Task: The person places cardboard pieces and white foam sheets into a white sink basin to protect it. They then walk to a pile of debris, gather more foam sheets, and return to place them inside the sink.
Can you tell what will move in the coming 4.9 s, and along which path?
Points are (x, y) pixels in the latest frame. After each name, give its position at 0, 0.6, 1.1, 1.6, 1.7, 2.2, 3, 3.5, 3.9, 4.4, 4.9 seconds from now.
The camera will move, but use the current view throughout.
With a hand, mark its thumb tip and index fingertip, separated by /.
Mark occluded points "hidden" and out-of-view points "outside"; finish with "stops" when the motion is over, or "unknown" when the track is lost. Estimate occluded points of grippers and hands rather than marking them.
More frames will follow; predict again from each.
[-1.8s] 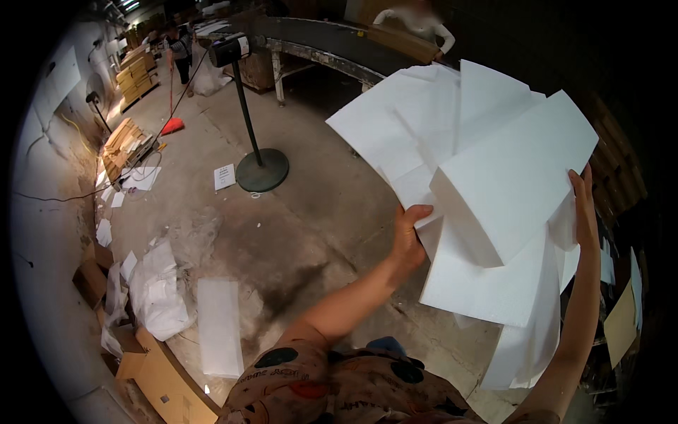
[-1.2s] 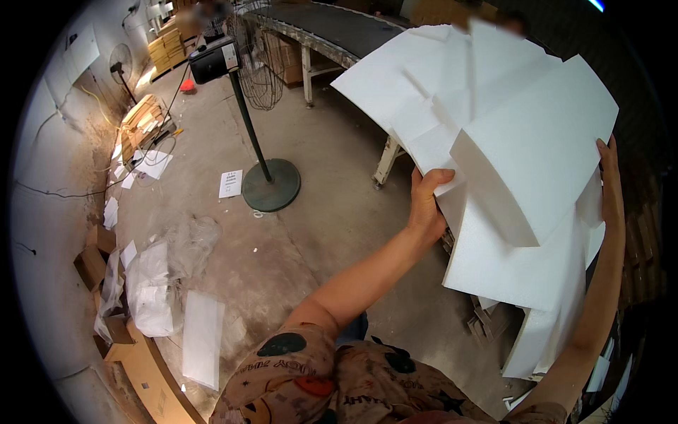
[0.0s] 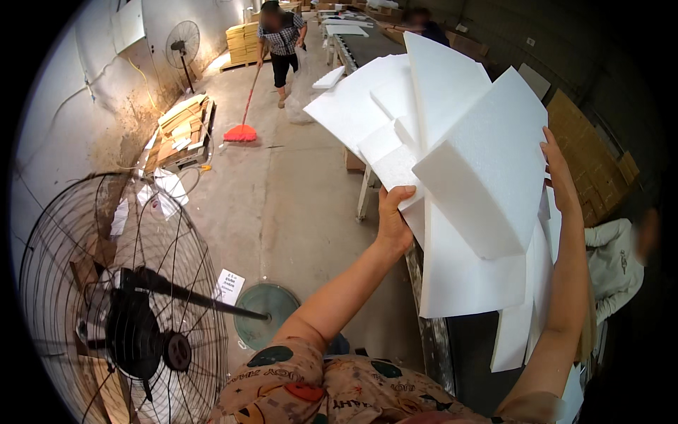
stack of white foam sheets: (466, 196) (369, 84) (269, 74) (213, 65) (207, 65) (205, 55) (255, 28) (275, 26) (288, 19) (290, 14) (297, 11)
thick white foam block: (485, 164) (375, 61) (264, 54) (197, 53) (192, 53) (195, 46) (251, 22) (275, 20) (288, 14) (289, 9) (295, 7)
left hand: (403, 189)/(416, 181) (329, 76)/(337, 77) (248, 76)/(255, 77) (185, 78)/(190, 79) (182, 76)/(186, 78) (185, 64)/(188, 66) (239, 31)/(244, 31) (264, 25)/(268, 26) (279, 18)/(282, 18) (282, 14)/(285, 14) (289, 11)/(292, 11)
right hand: (543, 141)/(544, 131) (394, 35)/(403, 34) (284, 35)/(286, 34) (204, 50)/(205, 49) (197, 51)/(198, 51) (201, 43)/(201, 43) (260, 18)/(264, 18) (283, 14)/(287, 15) (295, 8)/(299, 8) (296, 7)/(298, 7) (300, 5)/(303, 5)

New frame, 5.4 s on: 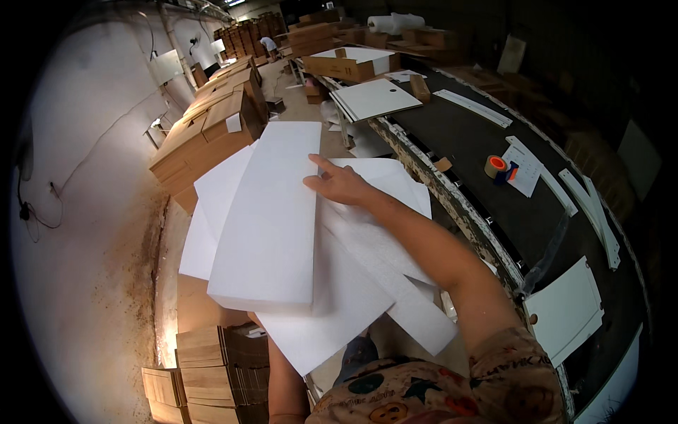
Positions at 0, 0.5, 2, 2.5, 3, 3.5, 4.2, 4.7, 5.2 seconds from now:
stack of white foam sheets: (318, 249) (368, 137) (396, 113) (399, 112) stops
thick white foam block: (270, 217) (347, 97) (387, 73) stops
left hand: (256, 278)/(274, 265) (314, 134)/(324, 132) (367, 85)/(371, 90) (364, 83)/(369, 87) (375, 88)/(378, 92) (378, 90)/(382, 93) (374, 90)/(378, 93) (353, 86)/(357, 89) (308, 88)/(310, 90)
right hand: (307, 180)/(315, 156) (367, 79)/(379, 72) (387, 70)/(401, 69) (378, 78)/(390, 78) (354, 117)/(363, 123) (346, 127)/(354, 133) (344, 131)/(351, 138) (362, 151)/(370, 157) (348, 89)/(353, 92)

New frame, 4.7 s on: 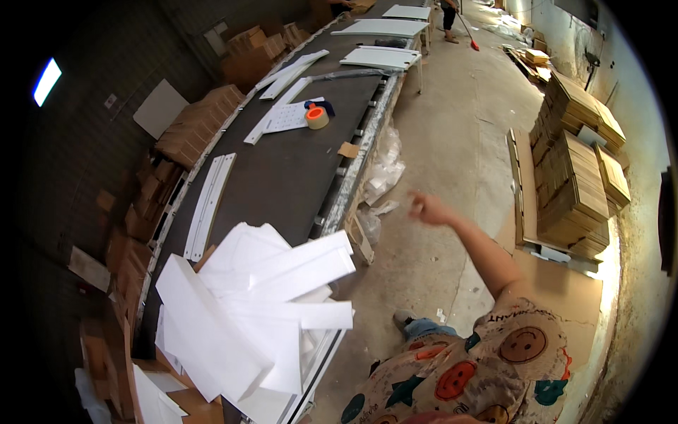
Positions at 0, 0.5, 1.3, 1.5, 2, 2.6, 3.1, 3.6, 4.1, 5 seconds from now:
thick white foam block: (210, 326) (210, 326) (210, 326) (210, 326) (210, 326) (213, 328) (218, 323) (216, 328) (218, 325) (198, 357)
left hand: (254, 394)/(251, 392) outside outside outside outside (209, 341)/(193, 329) (212, 309)/(200, 297) (215, 360)/(195, 358) (217, 361)/(214, 359) (211, 401)/(200, 388)
right hand: (412, 218)/(413, 200) (342, 295)/(342, 279) (228, 313)/(240, 278) (231, 312)/(252, 278) (226, 325)/(244, 291) (225, 337)/(242, 309) (240, 267)/(238, 254) (269, 250)/(270, 240) (286, 249)/(295, 240) (268, 312)/(260, 298)

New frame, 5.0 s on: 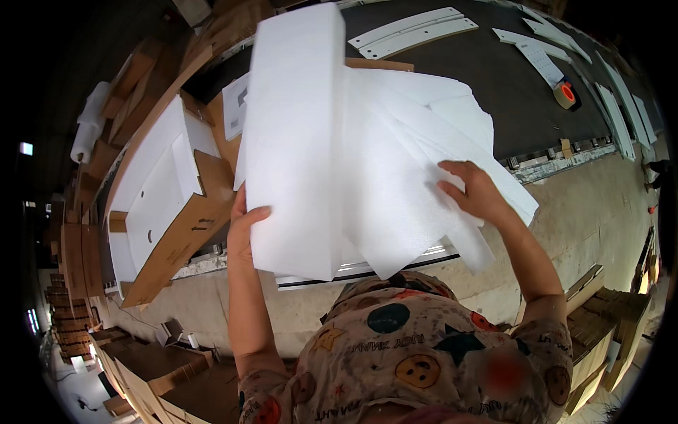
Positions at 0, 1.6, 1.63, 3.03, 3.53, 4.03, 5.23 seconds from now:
thick white foam block: (297, 143) (289, 152) (289, 152) (188, 148) (220, 139) (209, 159) (198, 204)
long wide white foam sheet: (387, 180) (460, 106) (460, 108) (459, 102) (283, 134) (264, 159) (255, 192)
long narrow white foam strips: (445, 201) (445, 201) (445, 201) (445, 201) (445, 201) (445, 201) (425, 76)
left hand: (268, 209)/(259, 179) (270, 182)/(266, 178) (270, 183)/(266, 178) (171, 164)/(196, 151) (197, 172)/(221, 150) (181, 196)/(202, 178) (191, 260)/(202, 234)
right hand: (441, 186)/(443, 165) (498, 160)/(489, 163) (496, 162)/(486, 165) (503, 171)/(494, 172) (336, 156)/(344, 155) (428, 198)/(441, 146) (460, 105)/(459, 84)

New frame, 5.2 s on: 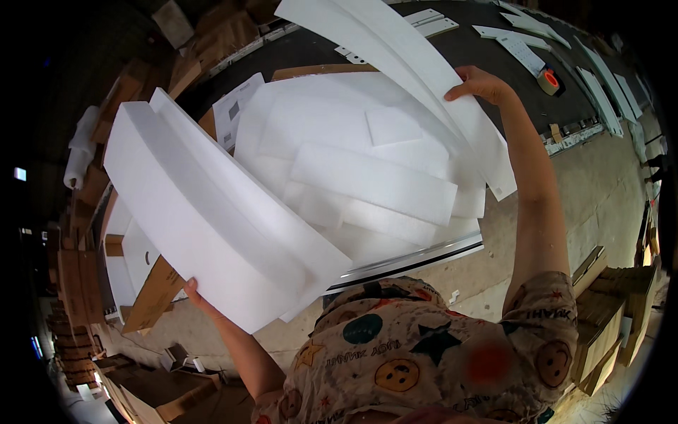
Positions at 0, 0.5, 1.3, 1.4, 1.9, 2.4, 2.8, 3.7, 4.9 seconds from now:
thick white foam block: (196, 217) (183, 250) (196, 130) (202, 152) (208, 159) stops
long wide white foam sheet: (254, 201) (235, 225) (161, 127) (163, 120) (184, 161) stops
long narrow white foam strips: (413, 74) (356, 106) (287, 130) (263, 134) (270, 154) (255, 148) (256, 141) (253, 139) (247, 141)
rectangular white foam sheet: hidden hidden hidden hidden hidden hidden (381, 127) (372, 140) (311, 106)
small white foam piece: hidden hidden (280, 116) (280, 116) (280, 116) (352, 113) (310, 145) (323, 157) hidden
left hand: (192, 277)/(202, 250) (187, 307)/(192, 281) (188, 132)/(174, 134) (188, 133)/(178, 135) (186, 137)/(174, 133) (280, 163)/(267, 136) (294, 164)/(282, 137) (295, 173)/(293, 138) (266, 149)/(263, 147)
right hand: (449, 100)/(446, 80) (413, 131)/(411, 92) (282, 116)/(320, 94) (258, 123)/(296, 101) (404, 105)/(429, 75) (399, 134)/(403, 126) (354, 160)/(353, 148) (382, 118)/(394, 110) (350, 98)/(363, 103)

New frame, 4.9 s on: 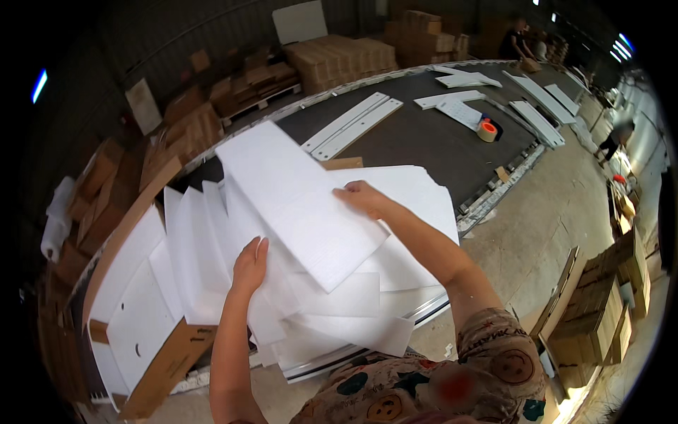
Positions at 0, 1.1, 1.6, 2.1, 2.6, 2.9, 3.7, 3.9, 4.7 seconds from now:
long wide white foam sheet: (178, 244) (178, 244) (178, 244) (178, 244) (178, 244) (178, 244) (204, 218) (178, 261) (178, 289)
rectangular white foam sheet: (299, 201) (160, 292) (185, 276) (188, 276) (185, 277) (178, 279) (147, 289) (140, 308) (132, 327)
left hand: (265, 243)/(258, 240) (139, 302)/(138, 304) (184, 297)/(183, 300) (181, 297)/(178, 298) (174, 297)/(174, 303) (166, 290)/(166, 296) (131, 302)/(132, 304) (126, 325)/(128, 325) (151, 296)/(159, 302)
right hand: (334, 192)/(343, 195) (339, 233)/(349, 217) (317, 223)/(329, 209) (311, 232)/(323, 220) (218, 259)/(236, 231) (204, 315)/(197, 284) (231, 265)/(243, 252) (194, 275)/(206, 260) (184, 295)/(193, 284)

